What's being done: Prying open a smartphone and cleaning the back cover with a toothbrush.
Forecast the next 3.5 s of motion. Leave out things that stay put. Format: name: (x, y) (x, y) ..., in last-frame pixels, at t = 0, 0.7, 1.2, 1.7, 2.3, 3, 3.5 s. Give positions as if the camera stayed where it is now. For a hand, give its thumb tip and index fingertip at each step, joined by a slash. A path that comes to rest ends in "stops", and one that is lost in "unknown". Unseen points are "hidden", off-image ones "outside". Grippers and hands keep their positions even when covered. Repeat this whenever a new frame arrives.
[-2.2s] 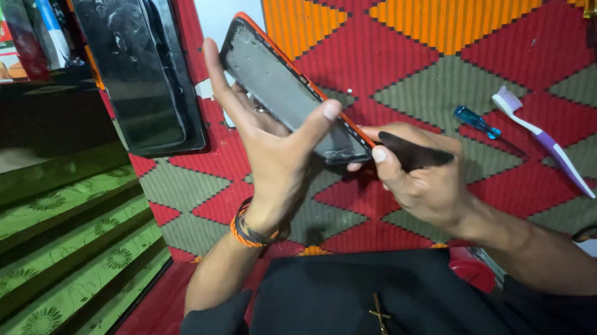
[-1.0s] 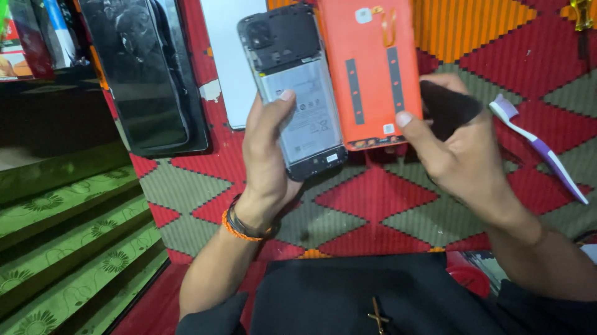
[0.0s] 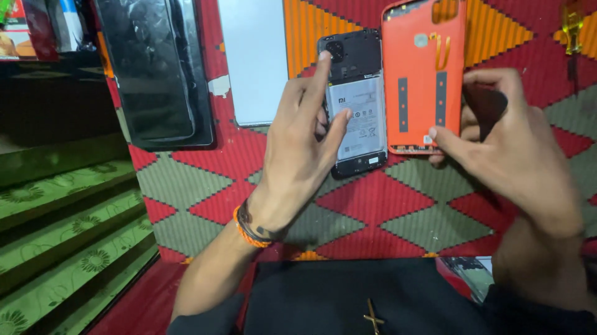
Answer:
smartphone body with exposed battery: (354, 102) (355, 96) (381, 88) stops
orange phone back cover: (424, 76) (411, 101) stops
black pry scraper: (485, 107) (534, 107) (406, 143) outside outside stops
left hand: (343, 114)/(325, 57) (364, 124)/(351, 68) (396, 153)/(403, 128) (421, 181)/(446, 167) (392, 139)/(390, 66) (388, 150)/(390, 80) (320, 139)/(417, 99)
right hand: (444, 135)/(478, 80) (479, 114)/(510, 89) (424, 151)/(414, 123) outside (464, 42)/(469, 22) (465, 29)/(468, 19) (339, 230)/(312, 195)

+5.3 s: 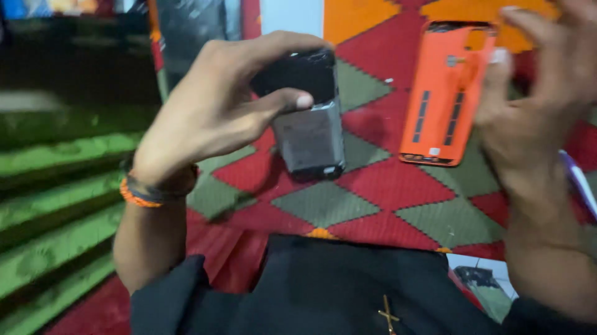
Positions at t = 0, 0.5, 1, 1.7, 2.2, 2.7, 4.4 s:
smartphone body with exposed battery: (304, 114) (196, 186) (205, 182) (229, 163) (219, 164) (205, 164) (205, 164)
orange phone back cover: (447, 93) (447, 93) (447, 93) (447, 93) (447, 93) (447, 93) (389, 78)
left hand: (301, 101)/(319, 50) (198, 171)/(202, 137) (218, 144)/(212, 120) (402, 124)/(404, 70) (241, 178)/(206, 144) (278, 163)/(258, 116) (373, 68)/(439, 43)

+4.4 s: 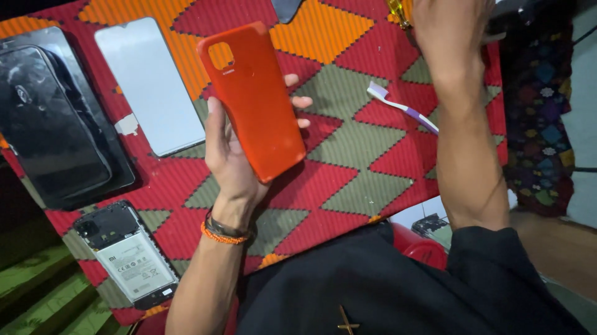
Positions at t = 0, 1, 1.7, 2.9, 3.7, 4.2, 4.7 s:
orange phone back cover: (254, 100) (272, 108) (282, 115) (282, 119) (283, 121) (284, 122) (288, 124)
purple and white toothbrush: (412, 113) (360, 35) (315, 45) (309, 59) (311, 84) (312, 98) (322, 79)
left hand: (213, 102)/(261, 62) (211, 101)/(274, 74) (217, 93)/(282, 78) (219, 91)/(283, 78) (223, 95)/(286, 81) (223, 95)/(292, 84) (227, 99)/(289, 85)
right hand: outside (361, 41)/(360, 34) (311, 47)/(322, 47) (309, 62)/(317, 59) (310, 77)/(320, 76) (309, 85)/(317, 86) (321, 75)/(330, 69)

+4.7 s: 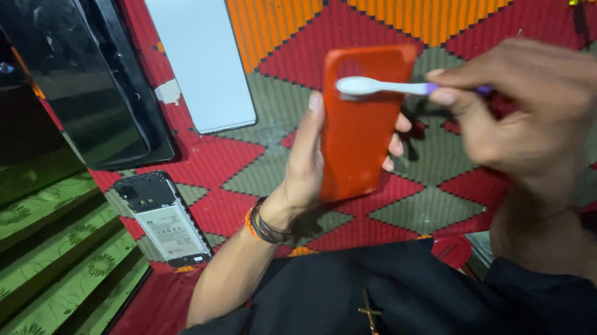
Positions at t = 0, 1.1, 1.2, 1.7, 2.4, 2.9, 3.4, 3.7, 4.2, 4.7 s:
orange phone back cover: (364, 123) (384, 140) (371, 139) (422, 90) (382, 128) (416, 136) (409, 134) (410, 134) (410, 131) (417, 130)
purple and white toothbrush: (434, 89) hidden hidden (456, 65) (447, 46) (502, 41) (477, 54) (479, 55) (493, 59) (495, 75)
left hand: (313, 99)/(389, 90) (345, 99)/(381, 49) (332, 100)/(371, 48) (278, 192)/(251, 154) (294, 189)/(268, 152) (360, 98)/(449, 93) (356, 98)/(439, 94) (360, 99)/(440, 99) (361, 98)/(442, 102) (358, 99)/(446, 106)
right hand: (431, 80)/(447, 77) (242, 91)/(241, 84) (253, 91)/(252, 84) (384, 40)/(380, 33) (429, 59)/(443, 30) (488, 57)/(495, 36) (467, 59)/(491, 41) (469, 57)/(495, 45) (485, 60)/(509, 41) (497, 66)/(508, 59)

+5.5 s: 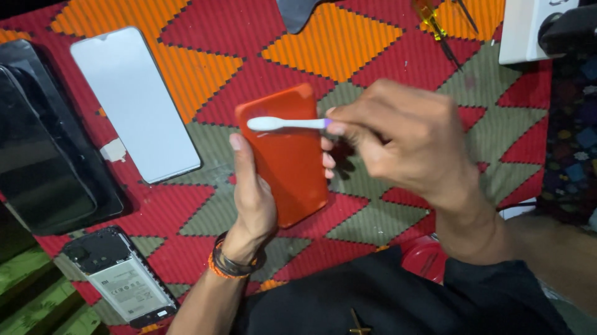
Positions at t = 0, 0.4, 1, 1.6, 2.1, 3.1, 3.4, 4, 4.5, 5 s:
orange phone back cover: (285, 154) (281, 162) (289, 167) (258, 156) (279, 165) (279, 159) (274, 157) (269, 154) (267, 160) (264, 163)
purple and white toothbrush: (331, 124) (326, 134) (344, 135) (345, 143) (343, 121) (334, 194) (334, 197) (334, 165) (351, 121) (361, 137)
left hand: (229, 140)/(310, 127) (225, 148)/(305, 134) (231, 156)/(306, 133) (195, 149)/(280, 112) (221, 151)/(295, 129) (217, 147)/(292, 123) (212, 145)/(285, 117) (208, 145)/(271, 109) (244, 158)/(279, 123) (261, 161)/(267, 145)
right hand: (341, 118)/(334, 118) (338, 131)/(329, 129) (347, 133)/(345, 122) (351, 154)/(348, 141) (346, 135)/(344, 124) (346, 198)/(344, 185) (349, 199)/(345, 189) (344, 170)/(342, 156) (352, 125)/(360, 107) (371, 152)/(367, 143)

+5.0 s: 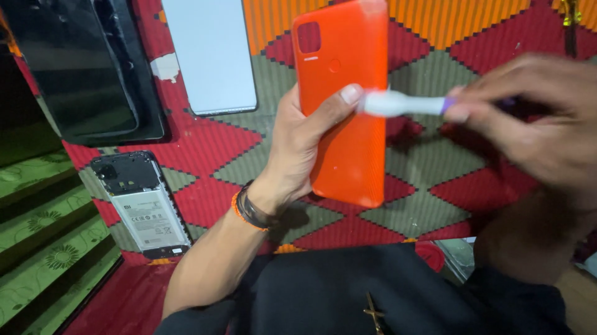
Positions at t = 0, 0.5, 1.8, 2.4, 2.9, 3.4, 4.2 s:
orange phone back cover: (345, 102) (346, 110) (360, 128) (344, 120) (320, 118) (320, 116) (330, 111)
purple and white toothbrush: (452, 106) (442, 140) (469, 84) (421, 152) (423, 174) (396, 183) (472, 172)
left hand: (347, 99)/(352, 83) (349, 108)/(355, 88) (365, 122)/(373, 86) (327, 86)/(338, 45) (290, 78)/(335, 65) (285, 75)/(329, 87) (291, 85)/(301, 68)
right hand: (457, 127)/(459, 114) (450, 141)/(449, 129) (464, 87)/(478, 78) (424, 161)/(430, 144) (424, 184)/(428, 168) (401, 190)/(406, 175) (403, 177)/(415, 139)

